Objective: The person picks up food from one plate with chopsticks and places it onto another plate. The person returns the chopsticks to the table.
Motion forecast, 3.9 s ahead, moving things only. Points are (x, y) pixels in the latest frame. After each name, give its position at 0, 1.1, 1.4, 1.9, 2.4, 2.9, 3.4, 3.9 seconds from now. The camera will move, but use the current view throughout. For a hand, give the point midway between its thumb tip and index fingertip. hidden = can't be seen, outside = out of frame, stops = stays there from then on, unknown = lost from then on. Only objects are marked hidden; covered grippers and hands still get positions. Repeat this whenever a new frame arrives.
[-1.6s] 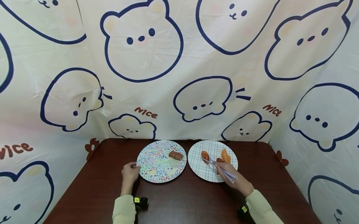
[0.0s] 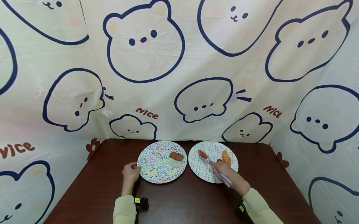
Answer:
pair of lavender chopsticks: (216, 169) (212, 172) (210, 174) (205, 174) (199, 175) (194, 177) (189, 181) (185, 182)
reddish-orange oval chicken piece: (203, 154) (197, 153) (193, 154) (188, 155) (182, 157) (176, 159) (170, 164) (168, 167)
right hand: (207, 165) (201, 165) (198, 167) (192, 168) (187, 170) (181, 172) (176, 176) (173, 178)

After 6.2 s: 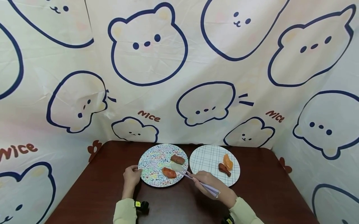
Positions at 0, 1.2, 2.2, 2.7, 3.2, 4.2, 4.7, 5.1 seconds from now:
pair of lavender chopsticks: (199, 182) (243, 182) (240, 182) (242, 182) (240, 181) (238, 182) stops
right hand: (186, 179) (231, 179) (229, 179) (232, 180) (229, 178) (225, 178) stops

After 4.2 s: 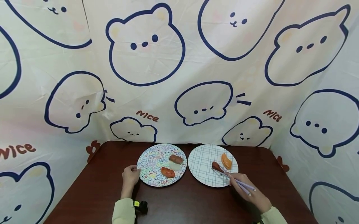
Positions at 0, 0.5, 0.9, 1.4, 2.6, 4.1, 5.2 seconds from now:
pair of lavender chopsticks: (236, 180) (236, 181) (234, 182) (233, 181) (228, 179) (208, 174) (188, 176)
brown chicken drumstick: (217, 167) (217, 166) (217, 165) (216, 162) (210, 158) (189, 154) (170, 161)
right hand: (223, 177) (223, 176) (223, 176) (222, 175) (216, 172) (197, 169) (176, 173)

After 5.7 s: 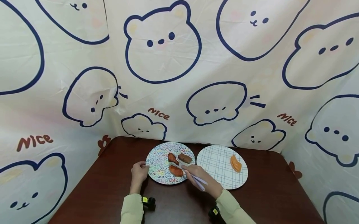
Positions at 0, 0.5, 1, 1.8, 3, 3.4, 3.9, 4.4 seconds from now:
pair of lavender chopsticks: (190, 174) (187, 173) (182, 174) (178, 176) (222, 173) (250, 176) (257, 179) (258, 181)
brown chicken drumstick: (173, 159) (169, 159) (164, 161) (161, 166) stops
right hand: (179, 170) (176, 168) (170, 171) (167, 174) (210, 169) (239, 173) (244, 174) (244, 173)

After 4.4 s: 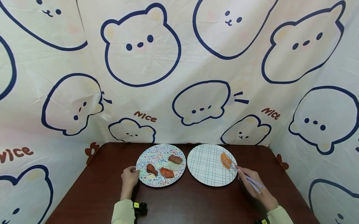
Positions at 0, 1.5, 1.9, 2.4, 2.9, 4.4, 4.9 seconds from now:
pair of lavender chopsticks: (246, 176) (249, 177) (247, 177) (249, 173) (246, 175) (244, 174) (237, 176)
right hand: (233, 169) (238, 174) (236, 175) (238, 171) (233, 172) (231, 172) (227, 171)

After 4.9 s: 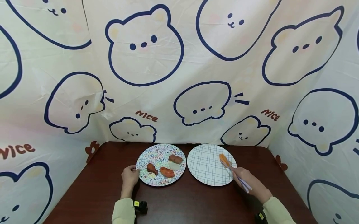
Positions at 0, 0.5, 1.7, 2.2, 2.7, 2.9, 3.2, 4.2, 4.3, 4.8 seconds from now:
pair of lavender chopsticks: (237, 176) (232, 174) (224, 171) (220, 170) (211, 171) (206, 171) (199, 172) (181, 175) (180, 174) (176, 172)
light orange chicken wing: (225, 161) (220, 157) (209, 151) (203, 149) (193, 150) (187, 150) (181, 152) (164, 158) stops
right hand: (227, 171) (223, 169) (213, 166) (208, 165) (199, 166) (193, 167) (187, 169) (170, 174) (169, 173) (165, 171)

